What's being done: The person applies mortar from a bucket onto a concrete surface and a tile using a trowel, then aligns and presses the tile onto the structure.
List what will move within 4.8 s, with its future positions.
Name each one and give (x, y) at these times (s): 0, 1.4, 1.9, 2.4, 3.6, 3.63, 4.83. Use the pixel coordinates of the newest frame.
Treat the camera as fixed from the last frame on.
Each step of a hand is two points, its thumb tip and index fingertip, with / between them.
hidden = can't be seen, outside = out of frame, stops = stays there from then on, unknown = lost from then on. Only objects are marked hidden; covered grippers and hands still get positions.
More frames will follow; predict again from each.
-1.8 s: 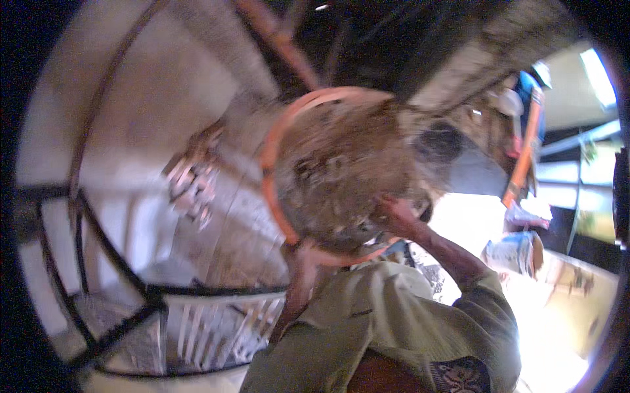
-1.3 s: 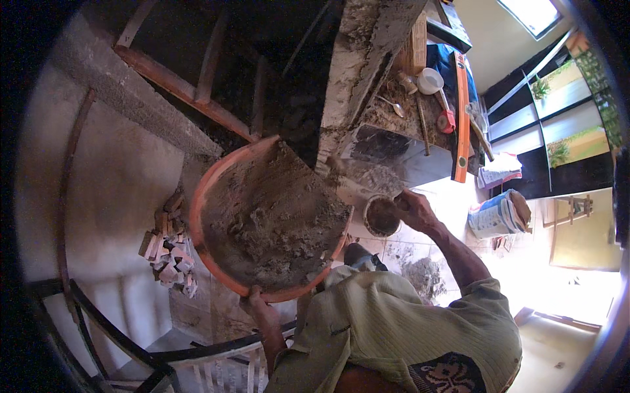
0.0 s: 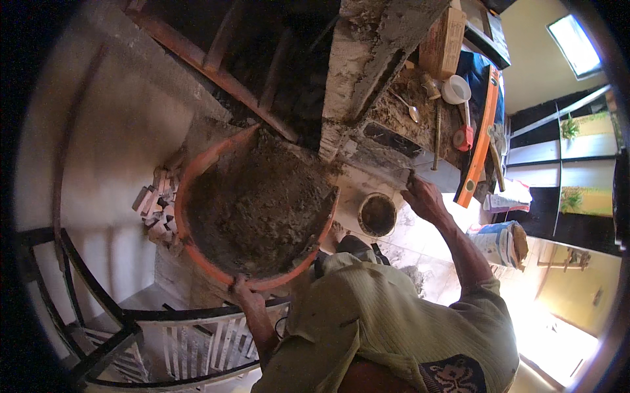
steel trowel with wooden handle: (388, 160) (381, 146) (406, 144) (398, 141) (411, 140) (407, 139) (272, 220)
left hand: (240, 276)/(239, 276) (233, 271)/(228, 270) (240, 271)/(233, 263) (239, 266)/(237, 266) (238, 268)/(239, 267) (238, 266)/(240, 266) (245, 275)/(246, 278)
right hand: (405, 192)/(412, 185) (396, 180)/(404, 173) (418, 183)/(429, 179) (427, 161)/(429, 165) (427, 178)/(436, 174) (426, 177)/(436, 173) (322, 215)/(306, 201)

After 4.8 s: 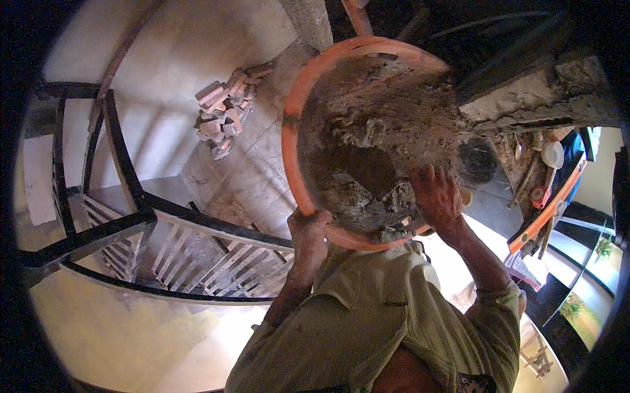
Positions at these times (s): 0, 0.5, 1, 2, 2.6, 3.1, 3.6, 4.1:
broken orange mortar basin: (372, 143) (373, 145) (370, 145) (367, 152) (358, 152) (353, 150) (352, 153) (360, 150)
steel trowel with wooden handle: (372, 172) (365, 179) (491, 182) (525, 176) (556, 174) (546, 166) (543, 177) (554, 164)
left hand: (325, 213)/(322, 216) (328, 211)/(324, 210) (311, 208)/(304, 197) (311, 209)/(306, 206) (303, 207)/(302, 208) (299, 205)/(297, 206) stops
right hand: (421, 192)/(414, 173) (402, 194)/(406, 184) (489, 220)/(498, 217) (522, 219)/(529, 217) (544, 222)/(549, 221) (533, 212)/(535, 214) (528, 223)/(527, 224) (544, 221)/(538, 221)

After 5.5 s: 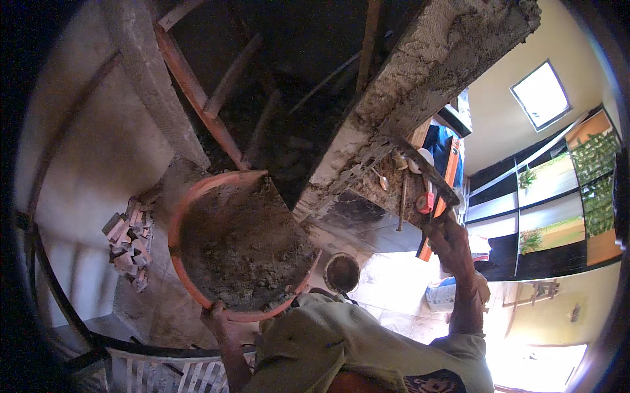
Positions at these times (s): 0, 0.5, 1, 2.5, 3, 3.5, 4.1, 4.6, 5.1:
steel trowel with wooden handle: (431, 174) (406, 158) (405, 186) (388, 192) (408, 182) (380, 197) (386, 197) (389, 190) (388, 187)
right hand: (431, 227)/(431, 221) (424, 210)/(427, 216) (418, 229)/(425, 225) (399, 233)/(406, 219) (416, 224)/(421, 216) (392, 229)/(400, 221) (400, 234)/(410, 233) (409, 226)/(413, 232) (408, 223)/(413, 223)

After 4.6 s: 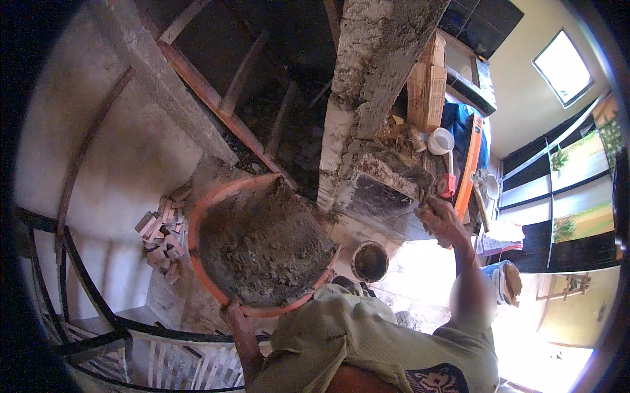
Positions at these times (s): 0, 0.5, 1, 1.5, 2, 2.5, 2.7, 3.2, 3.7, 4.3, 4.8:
broken orange mortar basin: (262, 246) (263, 241) (269, 241) (266, 242) (258, 240) (258, 247) (262, 247) (258, 244) (258, 240) (265, 235) (261, 228)
steel trowel with wooden handle: (399, 174) (395, 171) (389, 189) (392, 179) (411, 172) (386, 176) (393, 176) (385, 176) (404, 170) (421, 121) (352, 207)
left hand: (238, 298)/(234, 302) (239, 296)/(236, 301) (243, 301)/(241, 305) (242, 308)/(240, 309) (235, 293)/(233, 298) (234, 299)/(231, 300) (236, 302)/(238, 305) (236, 308)/(233, 313) (226, 302)/(222, 306) (230, 287)/(229, 290) (235, 283)/(231, 284)
right hand: (420, 212)/(426, 219) (418, 208)/(424, 209) (406, 223)/(411, 213) (400, 217)/(410, 214) (414, 214)/(423, 212) (405, 210)/(414, 208) (412, 212)/(420, 213) (396, 214)/(405, 210) (413, 215)/(420, 211) (425, 191)/(435, 183) (376, 243)/(386, 236)

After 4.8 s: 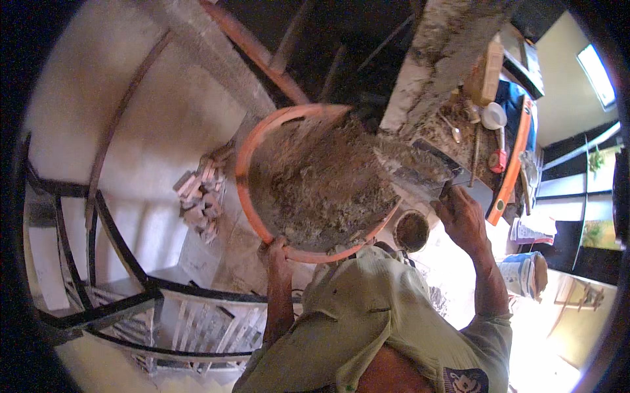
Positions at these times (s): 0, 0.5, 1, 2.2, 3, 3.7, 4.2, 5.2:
broken orange mortar basin: (315, 184) (309, 178) (304, 176) (310, 176) (312, 181) (314, 194) (315, 192) (301, 227)
steel trowel with wooden handle: (418, 165) (339, 199) (312, 201) (438, 122) (548, 63) (483, 131) (529, 83) (416, 181)
left hand: (283, 240)/(279, 241) (277, 241)/(276, 241) (273, 238)/(271, 239) (258, 233)/(263, 236) (266, 214)/(266, 216) (279, 254)/(277, 257) (280, 252)/(278, 257) (284, 286)/(280, 286)
right hand: (439, 204)/(449, 197) (385, 206)/(379, 195) (353, 202)/(345, 194) (452, 188)/(462, 166) (546, 136)/(554, 128) (490, 177)/(498, 173) (525, 156)/(526, 147) (431, 204)/(437, 203)

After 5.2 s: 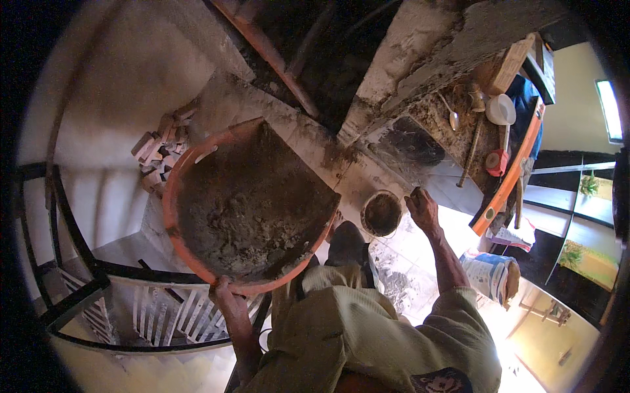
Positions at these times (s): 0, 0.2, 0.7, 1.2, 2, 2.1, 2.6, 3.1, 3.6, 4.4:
broken orange mortar basin: (249, 208) (252, 209) (259, 207) (257, 206) (258, 198) (257, 198) (252, 180) (244, 169) (244, 162) (248, 160)
steel trowel with wooden handle: (394, 167) (391, 163) (387, 158) (401, 162) (407, 151) (411, 147) (471, 122) (553, 116) (397, 140) (389, 143)
left hand: (226, 279)/(223, 276) (229, 277)/(225, 274) (235, 273)/(230, 269) (235, 269)/(232, 263) (227, 263)/(223, 261) (227, 261)/(221, 258) (214, 242)/(213, 246) (205, 227)/(205, 229) (199, 213)/(200, 214) (202, 218)/(205, 221)
right hand: (408, 197)/(415, 197) (403, 192)/(409, 189) (399, 181)/(403, 177) (412, 190)/(418, 189) (411, 184)/(421, 181) (418, 184)/(427, 182) (476, 187)/(489, 187) (529, 200)/(543, 195) (409, 186)/(421, 181) (412, 166)/(417, 155)

